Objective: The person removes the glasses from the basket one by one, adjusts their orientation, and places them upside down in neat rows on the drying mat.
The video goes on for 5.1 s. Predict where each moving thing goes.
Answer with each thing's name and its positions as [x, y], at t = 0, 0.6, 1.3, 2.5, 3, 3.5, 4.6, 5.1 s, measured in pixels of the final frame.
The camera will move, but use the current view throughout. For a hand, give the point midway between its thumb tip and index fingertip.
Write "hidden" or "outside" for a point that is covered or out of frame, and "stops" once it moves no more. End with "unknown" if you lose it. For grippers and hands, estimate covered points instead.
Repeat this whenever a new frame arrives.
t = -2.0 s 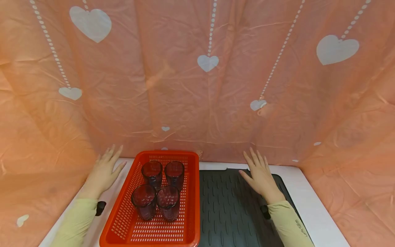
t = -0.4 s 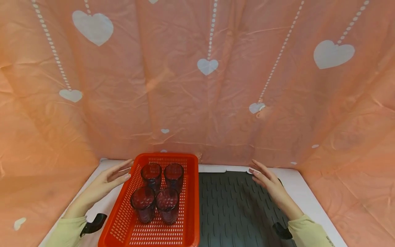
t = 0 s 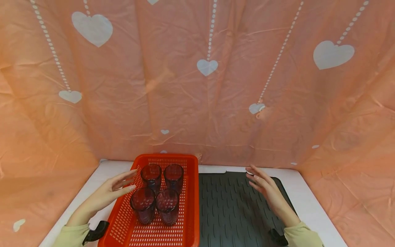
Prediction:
purple translucent drinking glass: [144, 205] [144, 205] [143, 205] [139, 203] [132, 201] [129, 197] [147, 178] [163, 165]
left hand: [133, 179] [141, 189] [146, 198] [141, 199] [132, 197] [125, 191] [134, 175] [148, 162]
right hand: [250, 170] [245, 176] [241, 179] [238, 181] [236, 181] [236, 181] [232, 175] [231, 172]

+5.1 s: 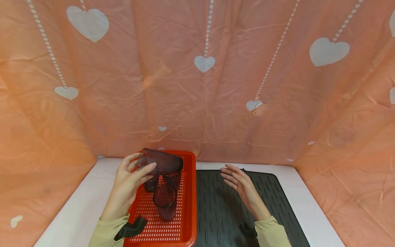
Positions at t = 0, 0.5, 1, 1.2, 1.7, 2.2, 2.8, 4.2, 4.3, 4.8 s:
purple translucent drinking glass: [160, 162] [166, 156] [180, 155] [186, 156] [196, 160] [199, 161] [200, 162] [211, 162] [212, 162] [215, 161]
left hand: [145, 159] [149, 153] [163, 152] [169, 153] [178, 157] [182, 158] [183, 157] [188, 160] [188, 160] [184, 159]
right hand: [228, 168] [226, 165] [223, 159] [220, 158] [214, 156] [209, 157] [206, 161] [218, 160] [219, 159] [223, 158]

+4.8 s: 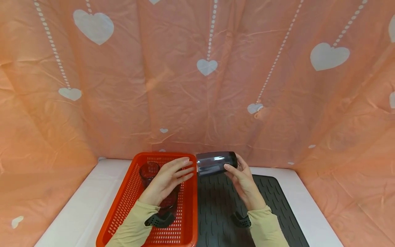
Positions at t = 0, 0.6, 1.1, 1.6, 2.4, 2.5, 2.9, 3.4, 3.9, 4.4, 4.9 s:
purple translucent drinking glass: [217, 163] [222, 164] [232, 167] [243, 172] [259, 180] [262, 182] [272, 186] [283, 191] [293, 196] stops
left hand: [186, 161] [168, 158] [158, 160] [154, 165] [156, 174] [157, 174] [160, 179] [163, 181] [166, 187] [166, 193] [169, 199]
right hand: [224, 160] [230, 159] [240, 163] [251, 168] [266, 175] [269, 177] [279, 180] [291, 185] [300, 189] stops

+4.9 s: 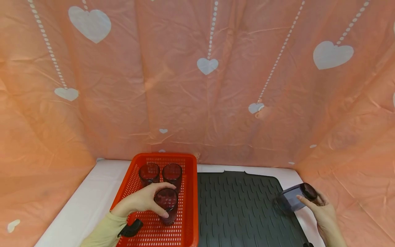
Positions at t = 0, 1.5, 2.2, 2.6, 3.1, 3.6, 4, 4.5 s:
purple translucent drinking glass: [296, 198] [284, 194] [284, 195] [284, 195] stops
right hand: [301, 189] [286, 186] [285, 188] [286, 188] [287, 186] [287, 184] [290, 182] [292, 180]

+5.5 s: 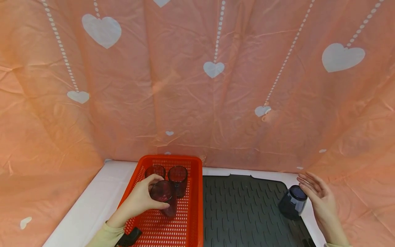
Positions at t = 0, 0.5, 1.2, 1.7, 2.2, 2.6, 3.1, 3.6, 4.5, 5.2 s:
purple translucent drinking glass: [164, 198] [162, 195] [165, 187] [172, 180] [189, 177] [197, 179] [204, 180] [208, 178] [214, 171] [219, 171]
left hand: [165, 193] [162, 189] [157, 178] [160, 173] [171, 172] [179, 174] [186, 175] [189, 174] [198, 167] [203, 166]
right hand: [301, 179] [298, 176] [294, 176] [292, 176] [280, 175] [267, 175] [251, 176] [239, 175] [224, 168] [226, 168]

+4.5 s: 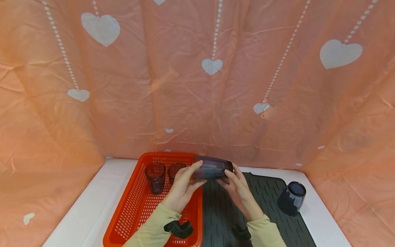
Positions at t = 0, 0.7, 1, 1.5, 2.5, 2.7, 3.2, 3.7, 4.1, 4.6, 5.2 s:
purple translucent drinking glass: [213, 168] [218, 168] [220, 167] [221, 167] [228, 167] [233, 168] [243, 171] [251, 174] [259, 178] [266, 183] [273, 187]
left hand: [198, 164] [203, 163] [204, 163] [206, 163] [204, 165] [198, 165] [178, 159] [161, 159] [152, 157] [140, 156] [134, 159]
right hand: [223, 165] [225, 165] [228, 165] [229, 165] [236, 165] [240, 165] [250, 167] [258, 171] [267, 176] [275, 181] [282, 184]

